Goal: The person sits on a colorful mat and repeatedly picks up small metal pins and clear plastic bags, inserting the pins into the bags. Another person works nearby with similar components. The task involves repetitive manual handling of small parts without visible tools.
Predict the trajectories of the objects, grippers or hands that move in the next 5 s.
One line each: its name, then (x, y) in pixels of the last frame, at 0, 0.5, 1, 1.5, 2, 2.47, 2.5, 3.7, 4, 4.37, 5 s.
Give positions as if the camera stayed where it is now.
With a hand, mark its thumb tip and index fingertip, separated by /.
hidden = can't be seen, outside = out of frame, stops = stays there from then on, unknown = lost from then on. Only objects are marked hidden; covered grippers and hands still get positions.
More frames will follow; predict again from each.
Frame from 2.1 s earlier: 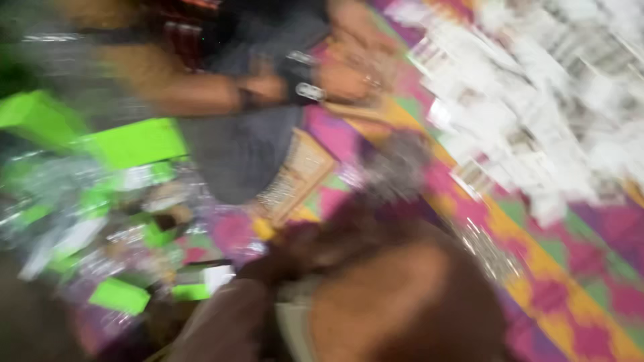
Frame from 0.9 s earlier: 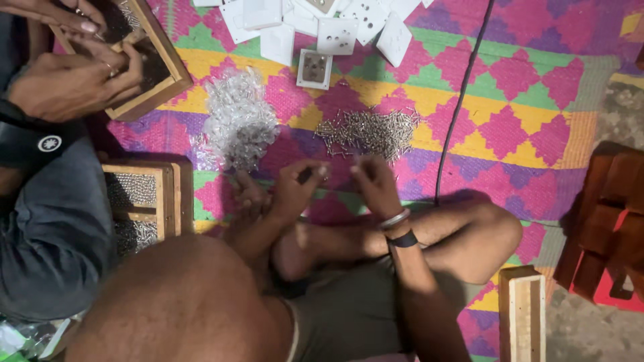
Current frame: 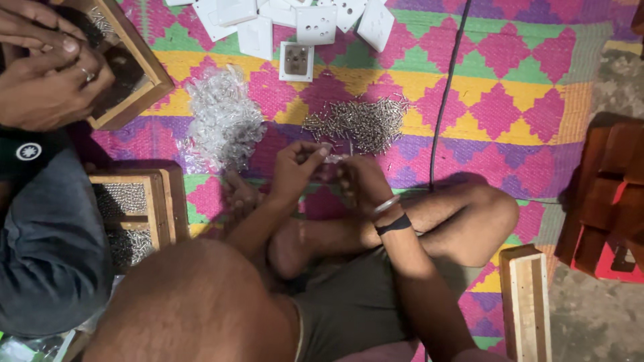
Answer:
thin metal pin: (351, 147) (359, 150) (355, 153) (355, 151) (370, 150) (366, 148) (366, 147) (352, 151) (348, 153) hidden hidden
left hand: (324, 151)/(325, 149) (327, 153)/(326, 145) (329, 155)/(317, 153) (326, 153)/(315, 151) (88, 29)/(99, 29) (115, 41)/(129, 58) (116, 44)/(131, 61) (307, 165)/(312, 144) (312, 161)/(317, 154) (313, 157)/(315, 154) (319, 164)/(321, 154)
right hand: (345, 155)/(340, 165) (346, 155)/(343, 166) (344, 160)/(339, 172) (344, 160)/(342, 172) (358, 154)/(356, 168) (352, 150)/(351, 161) (353, 151)/(352, 161) (321, 167)/(324, 162) (331, 163)/(328, 165) (333, 160)/(333, 157) (330, 171)/(332, 172)

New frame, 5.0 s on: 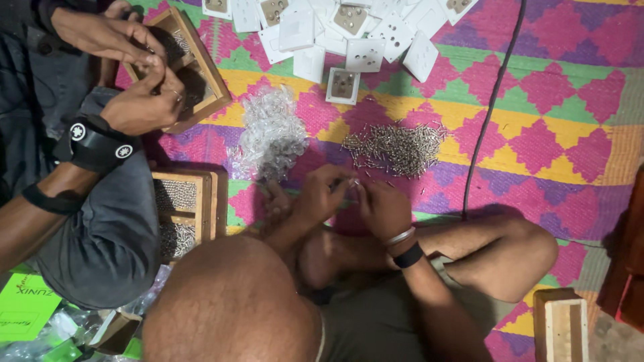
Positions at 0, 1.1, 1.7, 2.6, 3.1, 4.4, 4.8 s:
thin metal pin: hidden (368, 178) (397, 171) (395, 167) (393, 164) (370, 164) (371, 165)
small clear plastic bag: (353, 184) (364, 176) (372, 167) (316, 183) hidden hidden hidden
left hand: (350, 181)/(353, 171) (362, 161)/(359, 167) (363, 156)/(363, 159) (299, 185)/(299, 180) outside (347, 165)/(350, 163) (336, 155)/(340, 150)
right hand: (359, 188)/(362, 189) (370, 183)/(374, 185) (387, 173)/(383, 183) (383, 175)/(381, 182) (380, 167)/(378, 170) (350, 173)/(348, 172) (351, 171)/(357, 172)

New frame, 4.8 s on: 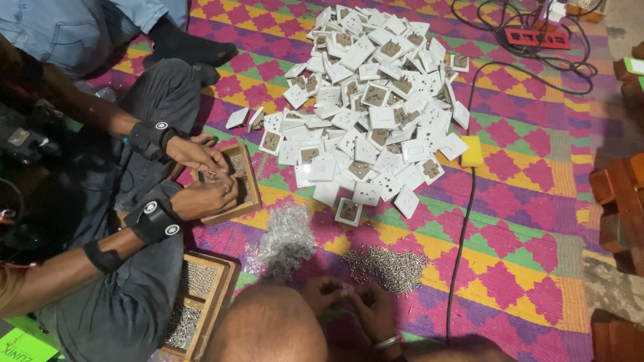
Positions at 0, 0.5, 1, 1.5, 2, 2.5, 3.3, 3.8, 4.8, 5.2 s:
thin metal pin: (365, 287) (366, 288) (369, 286) (357, 290) (344, 294) (343, 299) (355, 292) (362, 288) (374, 293) (371, 291)
small clear plastic bag: (345, 292) (344, 292) (348, 290) (344, 298) (333, 291) (336, 299) (340, 292) (350, 286) (356, 301) hidden
left hand: (334, 273)/(338, 270) (324, 264)/(327, 262) (333, 271)/(337, 269) (345, 286)/(348, 285) (331, 286)/(338, 283) (338, 294)/(342, 288) (340, 294)/(341, 290) (351, 283)/(350, 284) (347, 302)/(348, 296) (224, 212)/(231, 203)
right hand: (346, 289)/(351, 291) (345, 291)/(350, 293) (347, 288)/(351, 293) (351, 292)/(351, 294) (351, 307)/(350, 298) (349, 308)/(351, 306) (367, 288)/(370, 284) (347, 288)/(355, 298) (361, 294)/(354, 302) (360, 292)/(356, 298)

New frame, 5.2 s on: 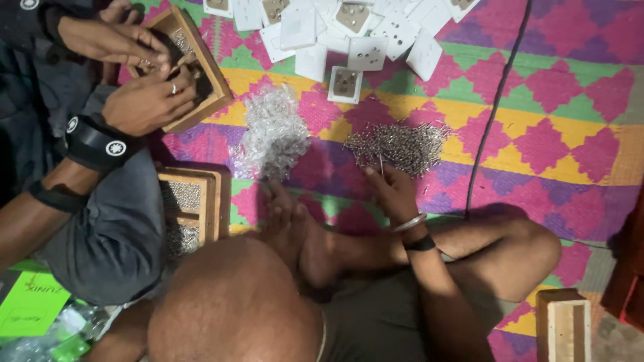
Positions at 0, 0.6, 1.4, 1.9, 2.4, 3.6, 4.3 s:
thin metal pin: (381, 166) (375, 166) (366, 165) (366, 172) (363, 173) (369, 174) (399, 164)
small clear plastic bag: hidden hidden (343, 170) (347, 180) (345, 181) (352, 178) (376, 169)
left hand: (185, 107)/(189, 93) (284, 149)/(282, 140) (344, 170)/(345, 168) (345, 172)/(348, 171) (347, 176)/(346, 173) (348, 175)/(350, 172) (340, 156)/(341, 157)
right hand: (368, 170)/(365, 175) (363, 166)/(368, 165) (346, 178)/(347, 173) (346, 180)/(347, 178) (346, 180)/(347, 179) (362, 175)/(363, 179) (383, 165)/(376, 174)

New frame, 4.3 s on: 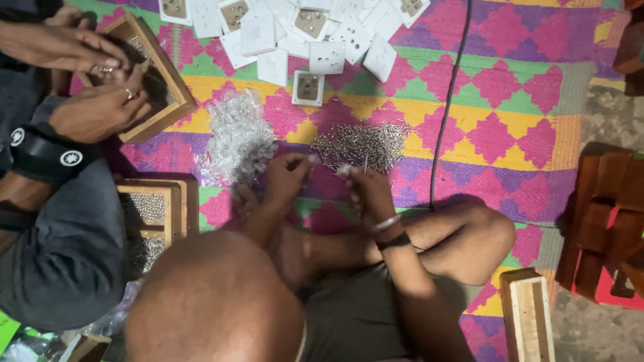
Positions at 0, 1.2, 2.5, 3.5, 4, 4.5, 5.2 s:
thin metal pin: (365, 165) (352, 171) (340, 173) (323, 183) (336, 178) (344, 182) (358, 171)
small clear plastic bag: hidden hidden (319, 184) (316, 184) (321, 181) (325, 186) (331, 175)
left hand: (309, 161)/(311, 162) (255, 165)/(257, 153) (316, 185)/(317, 179) (314, 181)/(314, 177) (318, 180)/(320, 176) (320, 175)/(321, 176) (328, 178)/(328, 172)
right hand: (350, 167)/(345, 176) (335, 176)/(335, 177) (319, 179)/(317, 179) (324, 187)/(329, 193) (328, 186)/(327, 187) (331, 193)/(337, 195) (348, 177)/(341, 186)

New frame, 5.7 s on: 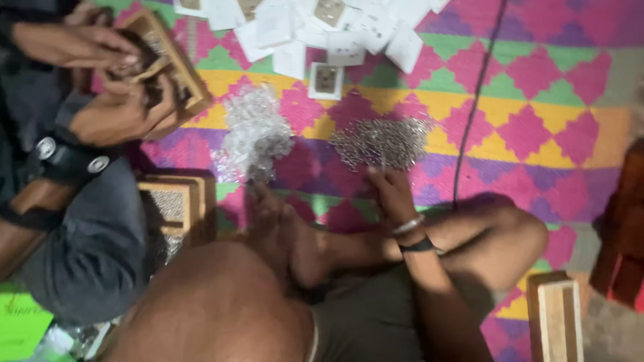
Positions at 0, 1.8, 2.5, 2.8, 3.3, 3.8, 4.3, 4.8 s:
thin metal pin: (382, 164) (365, 162) (367, 162) (367, 162) (368, 162) (348, 176) (358, 173) (368, 170)
bunch of clear plastic bags: hidden (235, 161) (267, 169) (311, 181) (335, 175) (333, 175) (333, 178) (341, 174)
left hand: (201, 150)/(203, 135) (224, 146)/(227, 142) (244, 138)/(265, 124) (296, 164)/(326, 156) (329, 170)/(336, 170) (332, 168)/(338, 166) (338, 177)/(342, 171) (342, 170)/(345, 170)
right hand: (369, 168)/(367, 179) (352, 169)/(356, 172) (341, 177)/(345, 175) (336, 187)/(338, 174) (353, 173)/(351, 179) (352, 182)/(355, 184) (358, 177)/(361, 182) (350, 181)/(349, 184)

